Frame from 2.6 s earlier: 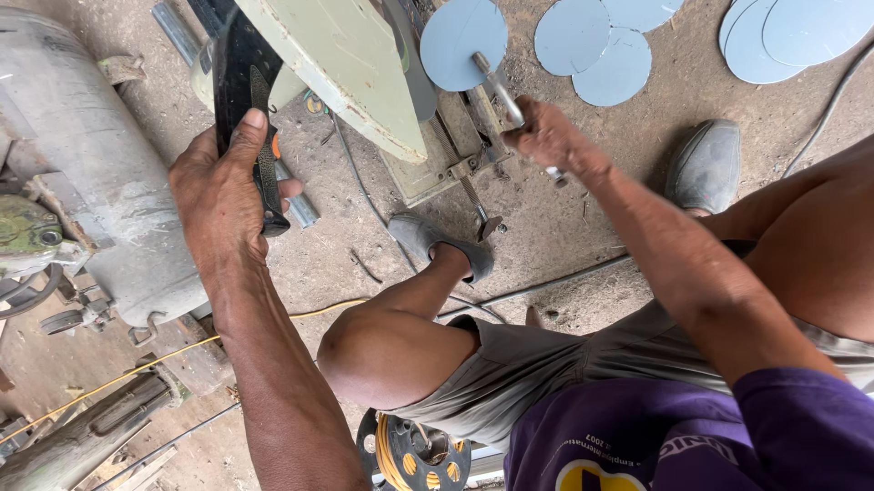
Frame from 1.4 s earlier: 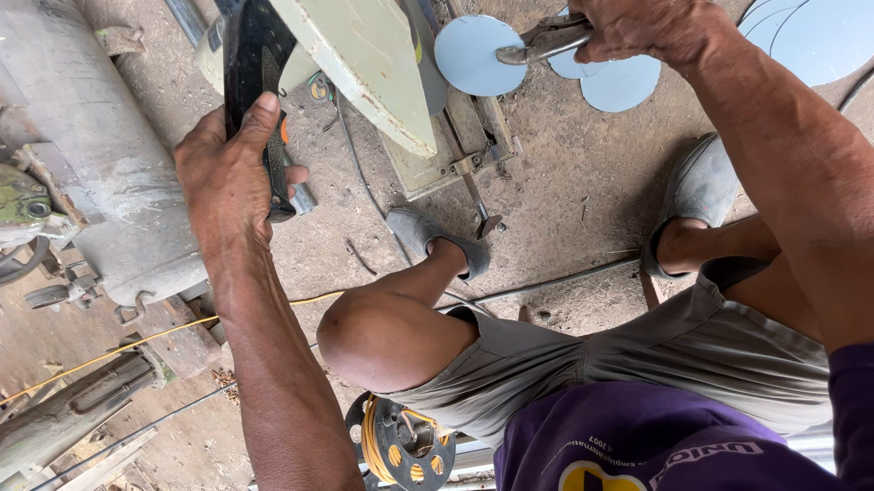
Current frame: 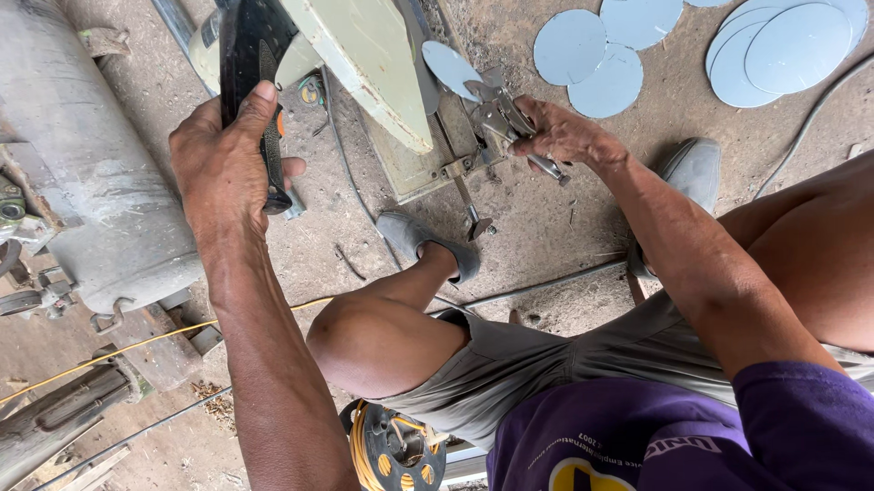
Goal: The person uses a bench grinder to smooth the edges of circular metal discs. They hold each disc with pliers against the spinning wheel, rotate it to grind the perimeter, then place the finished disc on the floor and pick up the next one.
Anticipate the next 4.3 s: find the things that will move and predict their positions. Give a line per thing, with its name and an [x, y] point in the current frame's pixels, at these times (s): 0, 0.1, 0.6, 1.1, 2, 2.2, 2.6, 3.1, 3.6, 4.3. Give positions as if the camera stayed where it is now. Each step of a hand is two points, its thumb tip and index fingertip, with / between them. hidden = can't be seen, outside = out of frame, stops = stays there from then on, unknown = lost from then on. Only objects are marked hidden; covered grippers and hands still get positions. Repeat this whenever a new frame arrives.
light blue metal disc: [453, 71] [452, 79] [460, 38] [466, 63] [463, 68] [464, 92] [490, 25] [460, 32] [464, 42] [475, 65]
steel locking pliers: [511, 125] [512, 126] [486, 115] [486, 131] [507, 127] [529, 138] [506, 96] [466, 92] [504, 99] [550, 54]
right hand: [518, 140]/[510, 124] [524, 156]/[512, 132] [478, 156]/[489, 88] [474, 151]/[474, 132] [503, 159]/[497, 129] [535, 164]/[521, 150] [511, 109]/[499, 84] [464, 150]/[480, 90] [525, 134]/[512, 82] [586, 65]/[557, 29]

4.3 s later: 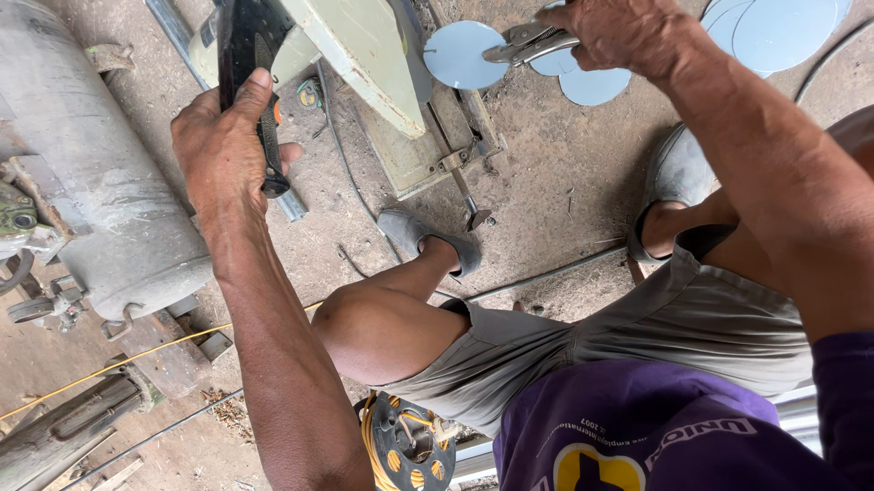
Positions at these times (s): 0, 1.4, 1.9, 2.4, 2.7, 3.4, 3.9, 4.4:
light blue metal disc: [467, 55] [457, 73] [474, 38] [456, 46] [460, 45] [446, 80] outside [485, 194]
steel locking pliers: [539, 40] [512, 104] [494, 112] [504, 122] [481, 105] [511, 137] [626, 141] [602, 259]
left hand: [258, 69]/[267, 93] [258, 70]/[264, 81] [259, 67]/[266, 86] [262, 71]/[267, 94] [261, 69]/[267, 89] [251, 67]/[266, 100] [250, 51]/[211, 66] [439, 197]/[432, 154]
right hand: [576, 49]/[545, 15] [542, 134]/[544, 105] [480, 153]/[507, 130] [495, 158]/[513, 137] [493, 107]/[482, 125] [513, 168]/[516, 151] [632, 203]/[605, 162] [643, 319]/[594, 266]

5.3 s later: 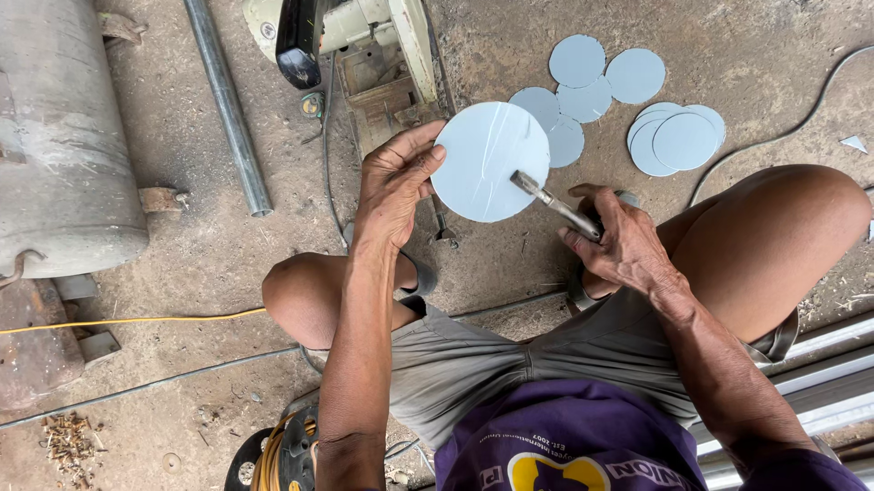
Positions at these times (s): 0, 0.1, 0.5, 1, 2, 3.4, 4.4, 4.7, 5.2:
light blue metal disc: [490, 161] [493, 165] [508, 109] [461, 93] [440, 97] [524, 49] [442, 97] [444, 80] [446, 93]
steel locking pliers: [565, 211] [563, 219] [542, 197] [471, 147] [492, 154] [590, 169] [458, 149] [455, 137] [490, 147]
left hand: [442, 151]/[439, 124] [444, 147]/[444, 122] outside/[272, 11] [339, 4]/[311, 28] outside/[319, 22] [407, 21]/outside [309, 29]/[284, 1] stops
right hand: [564, 237]/[579, 206] [560, 246]/[575, 222] [535, 217]/[534, 195] [484, 136]/[484, 122] [505, 184]/[497, 168] [589, 213]/[582, 183] [449, 166]/[458, 156] [457, 155]/[452, 141] [569, 173]/[499, 151]

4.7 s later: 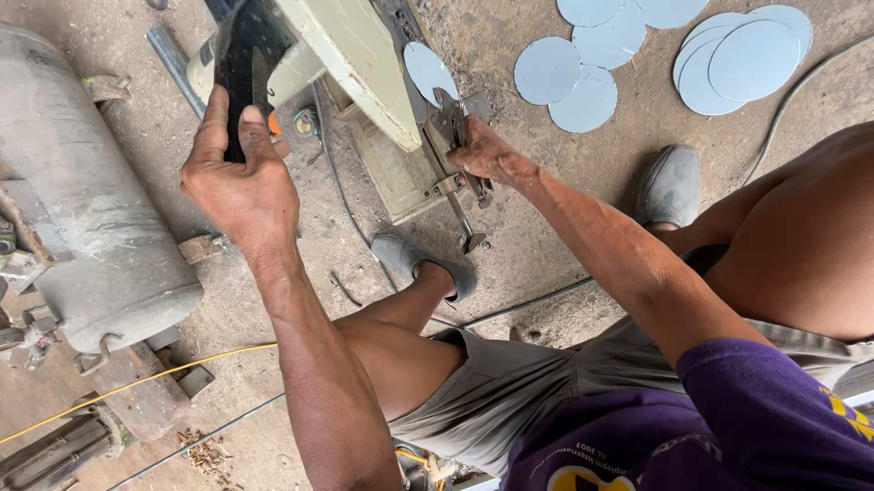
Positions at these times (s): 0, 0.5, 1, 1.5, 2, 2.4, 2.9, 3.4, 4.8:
light blue metal disc: [432, 75] [432, 122] outside outside outside outside outside [543, 146] [554, 208]
steel locking pliers: [459, 136] [498, 170] [664, 89] [667, 82] [642, 131] [659, 146] [648, 173] [593, 232] [586, 246]
left hand: [254, 110]/[220, 86] [257, 101]/[222, 78] [236, 100]/[159, 101] [539, 183]/[530, 145] [577, 187]/[611, 203] [635, 239]/[656, 228] [679, 278]/[655, 236] [619, 268]/[622, 253] [597, 281]/[590, 290]
right hand: [466, 158]/[457, 141] [601, 184]/[510, 173] [645, 148]/[664, 95] [622, 146]/[652, 53] [624, 182]/[624, 133] [653, 204]/[658, 167] [647, 237]/[604, 192] [583, 244]/[574, 223] [571, 273]/[589, 244]

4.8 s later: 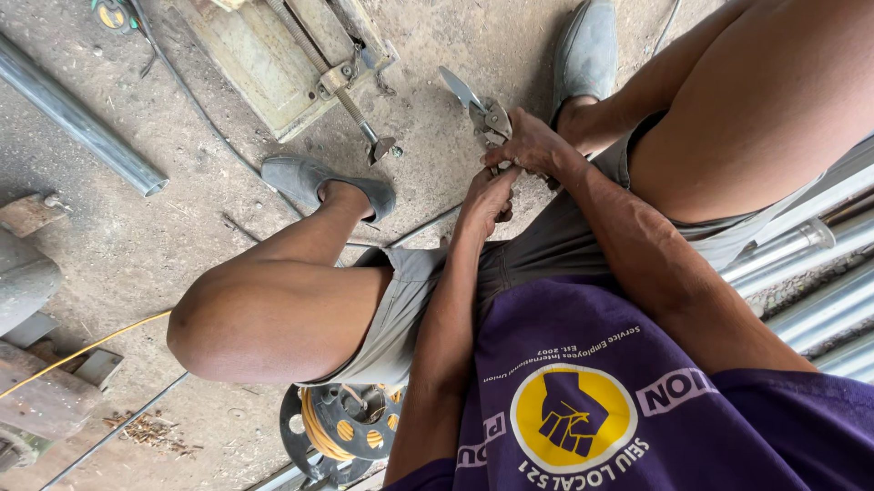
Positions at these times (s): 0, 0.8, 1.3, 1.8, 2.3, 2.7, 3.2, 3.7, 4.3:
light blue metal disc: [462, 90] [457, 68] [451, 80] outside outside outside [473, 5] [480, 3] [464, 22]
steel locking pliers: [500, 131] [499, 119] [497, 120] [572, 77] [534, 101] [528, 108] stops
left hand: [515, 167]/[509, 179] [462, 143]/[430, 141] [434, 78]/[439, 74] outside outside outside outside outside [364, 31]/outside
right hand: [488, 164]/[504, 129] [488, 112]/[485, 97] [483, 118]/[489, 96] [540, 97]/[546, 29] [510, 135]/[512, 118] [508, 145]/[511, 120] [503, 145]/[508, 113] [503, 132]/[510, 100] [507, 127]/[513, 74]

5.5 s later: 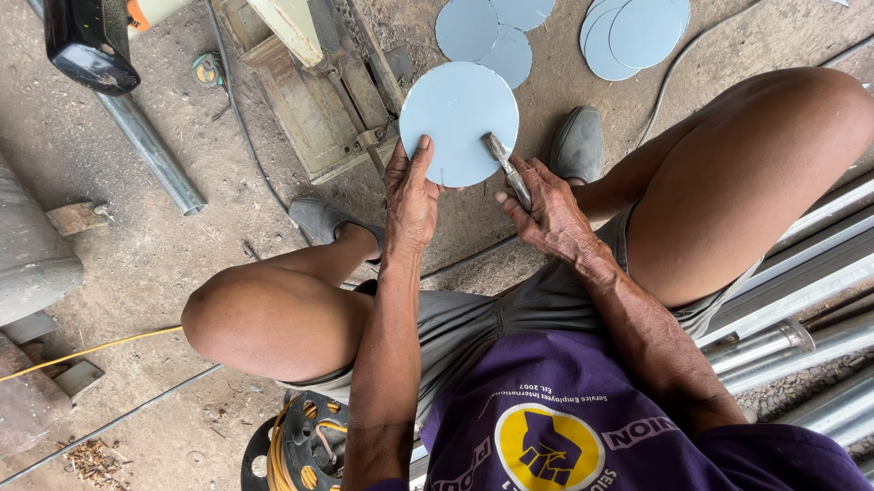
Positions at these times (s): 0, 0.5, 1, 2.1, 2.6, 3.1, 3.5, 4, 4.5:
light blue metal disc: [459, 124] [456, 128] [488, 95] [498, 62] [530, 18] [510, 43] [500, 48] [434, 38] [375, 9]
steel locking pliers: [513, 180] [508, 178] [528, 167] [533, 148] [540, 117] [524, 127] [517, 131] [468, 104] [411, 66]
left hand: [423, 144]/[434, 129] [415, 145]/[427, 130] [558, 266]/[547, 211] [550, 238]/[536, 206] outside outside outside [129, 4]/[170, 46] [161, 17]/[157, 39]
right hand: [497, 198]/[508, 155] [494, 196]/[506, 185] [507, 177]/[521, 157] [504, 165]/[515, 164] [511, 163]/[522, 140] [498, 156]/[517, 153] [493, 159]/[512, 158] [456, 139]/[466, 139] [409, 105]/[419, 101]

